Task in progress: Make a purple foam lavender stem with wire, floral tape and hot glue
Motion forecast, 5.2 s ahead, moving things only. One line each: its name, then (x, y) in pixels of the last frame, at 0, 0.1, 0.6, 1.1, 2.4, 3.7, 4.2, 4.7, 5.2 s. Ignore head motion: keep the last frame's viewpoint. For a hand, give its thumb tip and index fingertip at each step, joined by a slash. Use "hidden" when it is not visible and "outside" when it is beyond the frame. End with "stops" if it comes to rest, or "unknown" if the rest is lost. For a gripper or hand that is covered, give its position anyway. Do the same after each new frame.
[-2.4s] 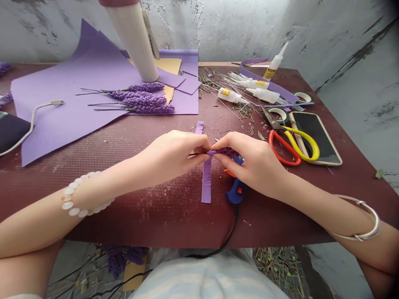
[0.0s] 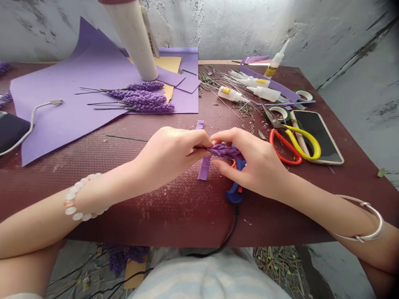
purple foam lavender stem on wire: (218, 150) (217, 150) (215, 153) (211, 157) (212, 153) (213, 153) (215, 151) (212, 153) (213, 149)
left hand: (205, 151)/(207, 150) (204, 149)/(205, 149) (206, 159)/(209, 159) (211, 162)/(208, 171) (216, 156)/(212, 163) (214, 156)/(213, 163) (209, 154)/(207, 156) (214, 157)/(213, 163) (213, 155)/(213, 158)
right hand: (217, 159)/(212, 144) (219, 157)/(215, 149) (218, 158)/(214, 155) (219, 159)/(216, 160) (221, 155)/(218, 157) (222, 157)/(217, 157) (219, 154)/(216, 152) (220, 152)/(217, 155) (224, 156)/(215, 156)

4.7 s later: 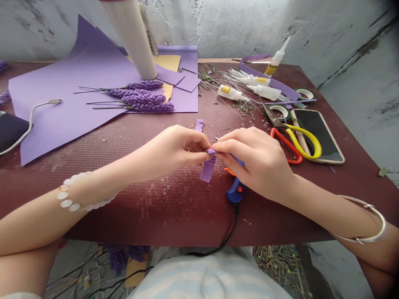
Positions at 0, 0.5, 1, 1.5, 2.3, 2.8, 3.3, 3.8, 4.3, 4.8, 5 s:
left hand: (213, 157)/(213, 163) (213, 155)/(213, 157) (207, 154)/(208, 154) (212, 163)/(216, 165) (216, 156)/(213, 166) (211, 157)/(207, 159) (216, 155)/(213, 172) (211, 153)/(210, 157) (214, 155)/(211, 161) (216, 152)/(217, 175) (219, 160)/(218, 168)
right hand: (220, 152)/(216, 154) (224, 156)/(215, 155) (220, 154)/(218, 152) (222, 152)/(219, 153) (224, 158)/(219, 157) (219, 155)/(217, 153) (221, 153)/(219, 154) (223, 154)/(214, 145) (219, 152)/(218, 152) stops

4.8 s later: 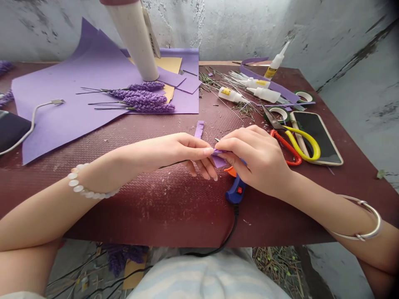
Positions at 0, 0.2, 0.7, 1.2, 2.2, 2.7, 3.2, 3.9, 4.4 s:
purple foam lavender stem on wire: (216, 153) (216, 152) (215, 154) (216, 148) (215, 155) (212, 132) (199, 114) (214, 132) (231, 183)
blue hot glue gun: (238, 180) (238, 180) (238, 180) (238, 180) (238, 180) (238, 180) (243, 169) (327, 171) (341, 177)
left hand: (216, 153)/(217, 175) (219, 160)/(218, 169) (217, 164)/(217, 171) (216, 154)/(212, 163) (216, 155)/(216, 175) (211, 140)/(210, 152) (201, 122)/(206, 131) (215, 141)/(223, 152) (231, 187)/(216, 205)
right hand: (223, 150)/(220, 153) (221, 152)/(219, 152) (221, 154)/(218, 153) (223, 153)/(215, 144) (223, 155)/(217, 156) (247, 140)/(255, 149) (235, 179)/(250, 191) (301, 188)/(292, 188) (276, 173)/(289, 156)

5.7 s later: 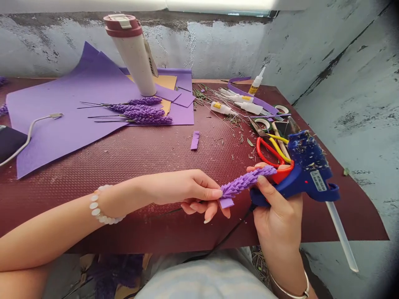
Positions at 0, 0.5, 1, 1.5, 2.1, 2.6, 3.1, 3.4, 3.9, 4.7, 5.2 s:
purple foam lavender stem on wire: (227, 191) (214, 158) (209, 147) (209, 149) (208, 145) (210, 149) (209, 145) (212, 148) (209, 145) (211, 149) (211, 148)
blue hot glue gun: (304, 173) (314, 182) (257, 191) (251, 188) (251, 195) (252, 195) (255, 201) (252, 194) (260, 200) (249, 201) (249, 201)
left hand: (227, 194)/(229, 219) (215, 163)/(207, 177) (209, 153)/(208, 167) (211, 154)/(203, 168) (209, 149)/(203, 164) (213, 153)/(204, 169) (210, 150)/(215, 163) (211, 155)/(204, 169) (209, 152)/(210, 163) (212, 154)/(207, 170) (214, 153)/(210, 167)
right hand: (255, 176)/(271, 164) (270, 180)/(273, 174) (233, 198)/(234, 197) (229, 194)/(230, 199) (229, 196)/(233, 200) (228, 195)/(230, 202) (230, 201)/(229, 207) (229, 198)/(229, 204) (237, 199)/(236, 205) (230, 195)/(232, 204) (227, 197)/(233, 204)

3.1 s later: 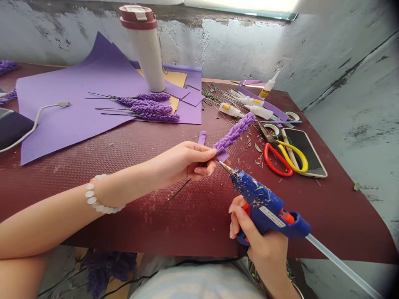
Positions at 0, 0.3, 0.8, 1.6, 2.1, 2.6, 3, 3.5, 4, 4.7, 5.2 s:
blue hot glue gun: (264, 211) (263, 204) (271, 211) (258, 210) (258, 210) (259, 211) (262, 211) (292, 203) (268, 186) (260, 193) (259, 193)
left hand: (220, 153)/(224, 167) (221, 158)/(213, 173) (218, 154)/(219, 166) (222, 157)/(216, 173) (224, 157)/(219, 171) (220, 152)/(219, 167) (221, 154)/(213, 171) (215, 149)/(215, 163) (217, 151)/(221, 163) (215, 149)/(212, 166) (217, 150)/(211, 167)
right hand: (236, 207)/(234, 214) (236, 205)/(235, 210) (244, 207)/(242, 212) (236, 202)/(237, 211) (232, 203)/(238, 211) (236, 203)/(239, 212) (236, 203)/(237, 213) (270, 201)/(260, 195) (269, 193)/(256, 187) (254, 200)/(240, 196) (249, 202)/(238, 200)

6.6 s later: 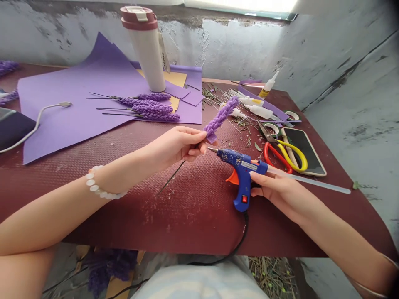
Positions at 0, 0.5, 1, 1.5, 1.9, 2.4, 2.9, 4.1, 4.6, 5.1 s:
purple foam lavender stem on wire: (211, 129) (206, 126) (218, 147) (221, 162) (222, 161) (224, 159) (223, 163) (223, 157) (221, 163) (222, 165)
blue hot glue gun: (243, 169) (237, 171) (236, 177) stops
left hand: (211, 136)/(217, 144) (207, 132)/(214, 140) (217, 151)/(209, 167) (228, 165)/(208, 182) (223, 163)/(205, 179) (226, 161)/(213, 179) (224, 161)/(219, 183) (226, 161)/(224, 161) (222, 167)/(218, 175) (222, 168)/(223, 166)
right hand: (247, 172)/(238, 164) (245, 172)/(241, 176) (266, 204)/(261, 201) (230, 163)/(227, 166) (232, 158)/(225, 160) (234, 158)/(227, 157) (232, 165)/(218, 157) (228, 156)/(228, 157) (227, 160)/(226, 162) (228, 161)/(228, 162)

